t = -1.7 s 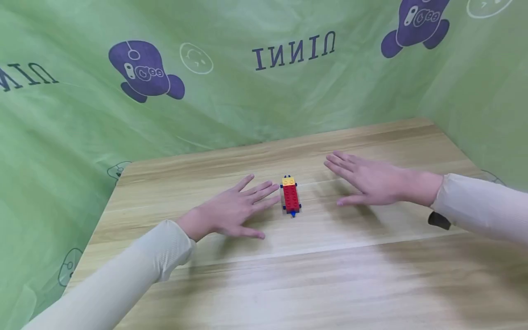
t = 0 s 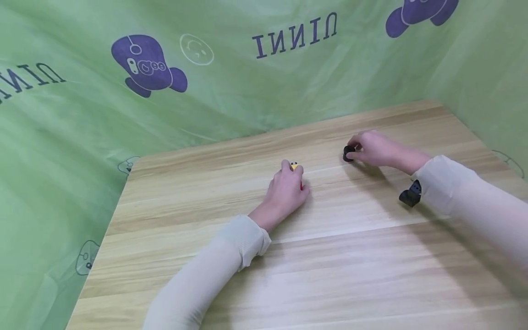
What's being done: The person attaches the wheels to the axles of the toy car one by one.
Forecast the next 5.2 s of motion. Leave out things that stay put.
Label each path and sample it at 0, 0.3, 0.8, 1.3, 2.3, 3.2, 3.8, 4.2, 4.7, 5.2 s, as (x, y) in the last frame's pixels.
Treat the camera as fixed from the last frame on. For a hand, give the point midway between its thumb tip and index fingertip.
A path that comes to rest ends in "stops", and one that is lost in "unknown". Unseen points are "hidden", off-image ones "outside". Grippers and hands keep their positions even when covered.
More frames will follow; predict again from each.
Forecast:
red, yellow and blue toy car: (296, 178) (299, 174) (298, 144) (297, 145) (297, 148) (297, 151) (300, 153) (295, 153) stops
black toy wheel: (349, 149) (348, 141) (323, 124) (305, 125) (299, 132) (298, 136) stops
left hand: (301, 185) (299, 176) (292, 141) (294, 145) (296, 148) (295, 150) (296, 152) (290, 152) stops
right hand: (349, 151) (347, 142) (322, 126) (304, 127) (299, 134) (298, 135) (300, 135) (324, 122) (349, 152) (349, 154)

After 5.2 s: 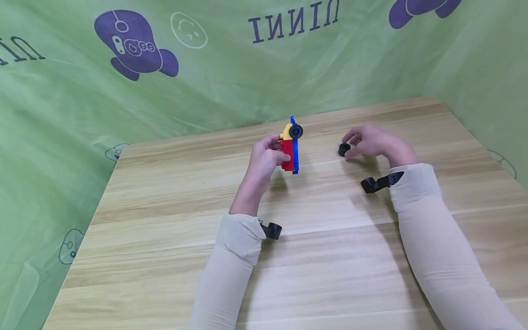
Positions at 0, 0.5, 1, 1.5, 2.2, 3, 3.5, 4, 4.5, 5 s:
red, yellow and blue toy car: (290, 148) (291, 147) (287, 145) (284, 141) (282, 136) stops
black toy wheel: (295, 132) (296, 131) (291, 128) (286, 123) (283, 116) (283, 116) (284, 117) (286, 117) (284, 119) (280, 119)
black toy wheel: (345, 148) (345, 148) (339, 138) (325, 135) (300, 147) (294, 149) stops
left hand: (286, 145) (287, 145) (284, 144) (280, 140) (280, 134) (280, 133) (280, 134) (280, 133) (279, 132) (284, 132)
right hand: (345, 149) (346, 149) (340, 138) (327, 135) (301, 149) (296, 152) (293, 148) (293, 151) stops

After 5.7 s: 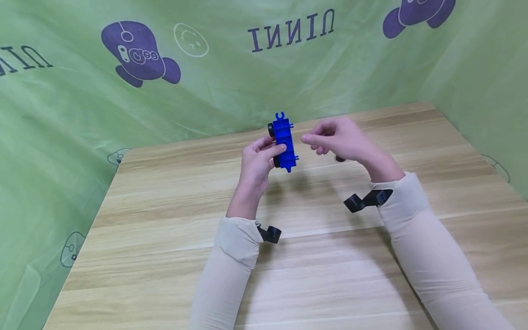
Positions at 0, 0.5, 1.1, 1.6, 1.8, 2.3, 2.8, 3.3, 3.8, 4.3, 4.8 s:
red, yellow and blue toy car: (284, 142) (284, 142) (290, 143) (291, 141) (291, 141) (296, 143) (303, 147) stops
black toy wheel: (271, 130) (267, 131) (276, 129) (279, 127) (279, 128) (283, 129) stops
black toy wheel: (276, 161) (275, 162) (280, 162) (283, 159) (283, 159) (287, 161) stops
black toy wheel: (340, 158) (340, 158) (340, 158) (340, 154) (340, 152) (319, 126) (303, 127) (299, 129) stops
left hand: (283, 140) (288, 138) (291, 142) (290, 141) (290, 141) (294, 143) (301, 146) stops
right hand: (307, 140) (333, 139) (341, 156) (342, 157) (341, 152) (320, 129) (304, 128) (299, 130) (299, 126) stops

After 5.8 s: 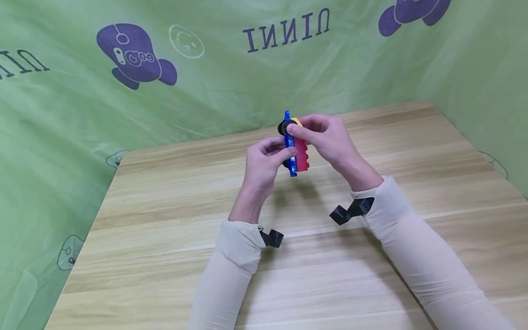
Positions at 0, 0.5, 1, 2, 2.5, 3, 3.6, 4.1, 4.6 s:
red, yellow and blue toy car: (296, 145) (293, 142) (292, 142) (292, 141) (291, 141) (288, 140) (288, 141) stops
black toy wheel: (280, 129) (277, 127) (276, 127) (274, 126) (275, 126) (272, 125) (270, 128) stops
black toy wheel: (290, 127) (287, 125) (285, 127) (285, 127) (285, 127) (281, 124) (280, 127) (279, 125) (275, 128)
black toy wheel: (338, 157) (338, 157) (338, 157) (336, 158) (334, 158) (317, 151) (298, 159) (291, 158) (286, 160)
left hand: (294, 145) (292, 141) (290, 143) (289, 142) (289, 142) (286, 141) (285, 142) (284, 141) (282, 139)
right hand: (290, 127) (301, 112) (329, 133) (338, 157) (336, 156) (320, 149) (302, 155) (297, 156) (292, 160)

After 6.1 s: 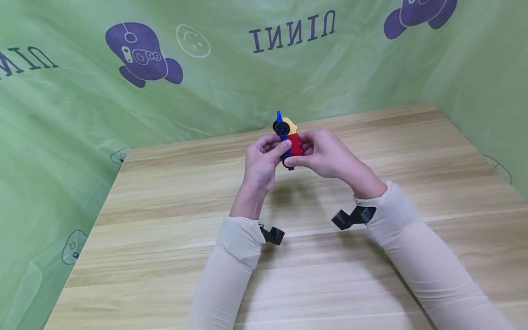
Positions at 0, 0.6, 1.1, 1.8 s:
red, yellow and blue toy car: (290, 141) (290, 140) (293, 144) (300, 164)
black toy wheel: (282, 129) (281, 126) (278, 129) (290, 155)
black toy wheel: (288, 161) (289, 160) (289, 160) (294, 176)
left hand: (289, 139) (288, 137) (287, 138) (277, 146)
right hand: (289, 153) (293, 148) (299, 148) (302, 167)

